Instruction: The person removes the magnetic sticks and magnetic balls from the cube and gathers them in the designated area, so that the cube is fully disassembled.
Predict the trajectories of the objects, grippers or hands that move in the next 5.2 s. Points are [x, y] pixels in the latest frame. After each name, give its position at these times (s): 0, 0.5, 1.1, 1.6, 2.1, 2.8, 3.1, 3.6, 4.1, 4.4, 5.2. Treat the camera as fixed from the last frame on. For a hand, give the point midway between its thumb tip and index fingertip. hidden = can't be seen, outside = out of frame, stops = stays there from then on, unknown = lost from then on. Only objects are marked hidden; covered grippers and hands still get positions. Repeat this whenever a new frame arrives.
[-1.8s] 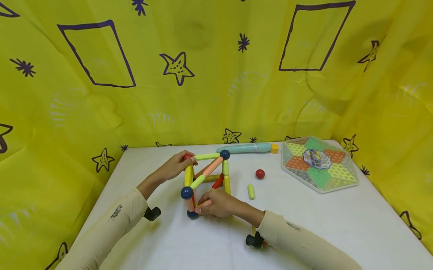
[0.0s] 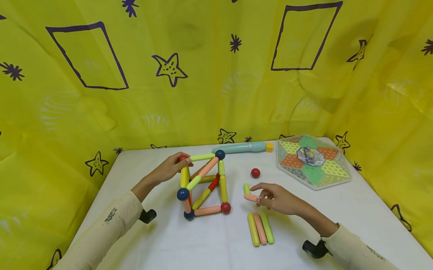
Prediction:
long pink magnetic stick: [252, 198] [282, 220] [277, 224] [274, 225] stops
right hand: [258, 196] [276, 214] [274, 219] [272, 217] [261, 198] [223, 179] [224, 178] [225, 177] [228, 182] [227, 196] [228, 199]

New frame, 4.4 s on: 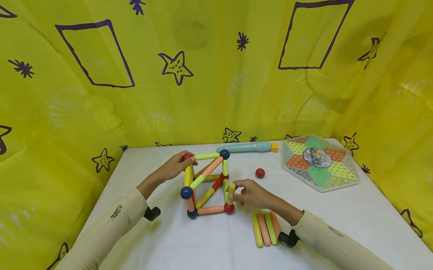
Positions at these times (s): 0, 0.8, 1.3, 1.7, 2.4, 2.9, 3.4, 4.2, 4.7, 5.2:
long yellow magnetic stick: [231, 194] [230, 193] [250, 183] [271, 188] [286, 210] [288, 222] [286, 224] [283, 227] stops
right hand: [232, 197] [232, 199] [250, 182] [271, 187] [289, 210] [290, 223] [288, 223] [280, 195] [233, 171] [229, 166]

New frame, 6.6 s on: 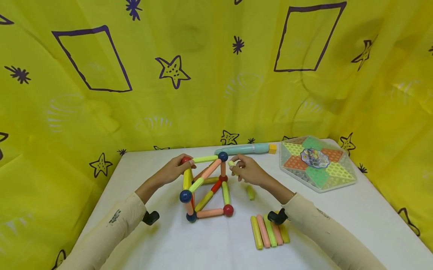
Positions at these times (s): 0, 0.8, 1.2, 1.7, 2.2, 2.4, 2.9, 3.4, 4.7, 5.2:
short light green magnetic stick: [232, 164] [256, 186] [258, 191] [255, 192] stops
long pink magnetic stick: [211, 169] [211, 169] [211, 169] [211, 169] [211, 169] [211, 169] [211, 169] [211, 169] [214, 170] [220, 169]
right hand: [233, 164] [255, 188] [258, 193] [255, 194] [257, 190] [255, 185] [226, 181] [205, 177] [208, 183] [216, 179]

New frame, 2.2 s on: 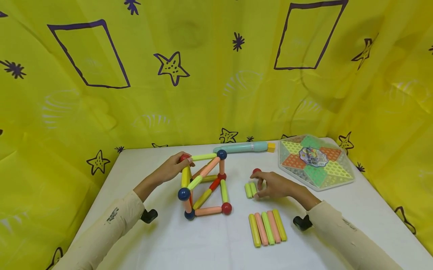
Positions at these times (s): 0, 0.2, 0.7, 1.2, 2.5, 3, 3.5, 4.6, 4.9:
long pink magnetic stick: [210, 167] [210, 167] [210, 167] [210, 167] [213, 168] [219, 168] [225, 166] [232, 172] [234, 174]
right hand: [256, 189] [253, 184] [225, 179] [204, 175] [207, 181] [215, 178] [229, 164] stops

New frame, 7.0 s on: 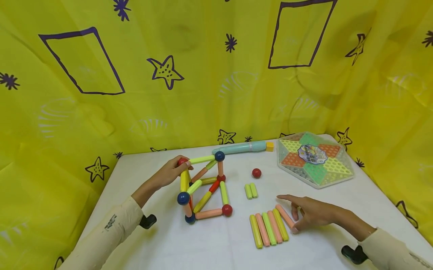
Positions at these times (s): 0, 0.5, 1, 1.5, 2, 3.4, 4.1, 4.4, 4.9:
long pink magnetic stick: [286, 218] [288, 219] [287, 224] [281, 227] stops
short light green magnetic stick: [194, 187] [194, 187] [194, 187] [194, 187] [194, 187] [195, 193] [197, 196] [209, 187] [246, 183]
right hand: [288, 216] [287, 217] [287, 219] [282, 206] [231, 195] [192, 200] [193, 202] [205, 194] [244, 188]

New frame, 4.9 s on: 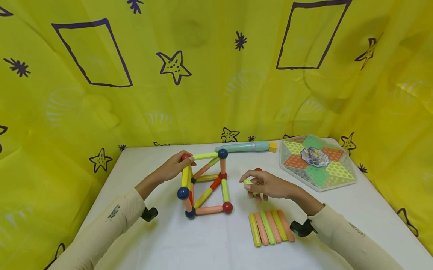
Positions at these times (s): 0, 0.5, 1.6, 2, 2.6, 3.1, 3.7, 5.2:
magnetic stick-and-ball cube frame: [204, 184] [204, 185] [204, 184] [204, 184] [203, 185] [201, 188] [195, 195] [199, 193]
short light green magnetic stick: [248, 182] [263, 185] [259, 188] stops
left hand: [196, 160] [196, 160] [196, 160] [195, 160] [195, 160] [181, 170] [176, 195] [189, 159]
right hand: [246, 186] [262, 189] [261, 191] [264, 190] [237, 202] [229, 195] [223, 183] [218, 197]

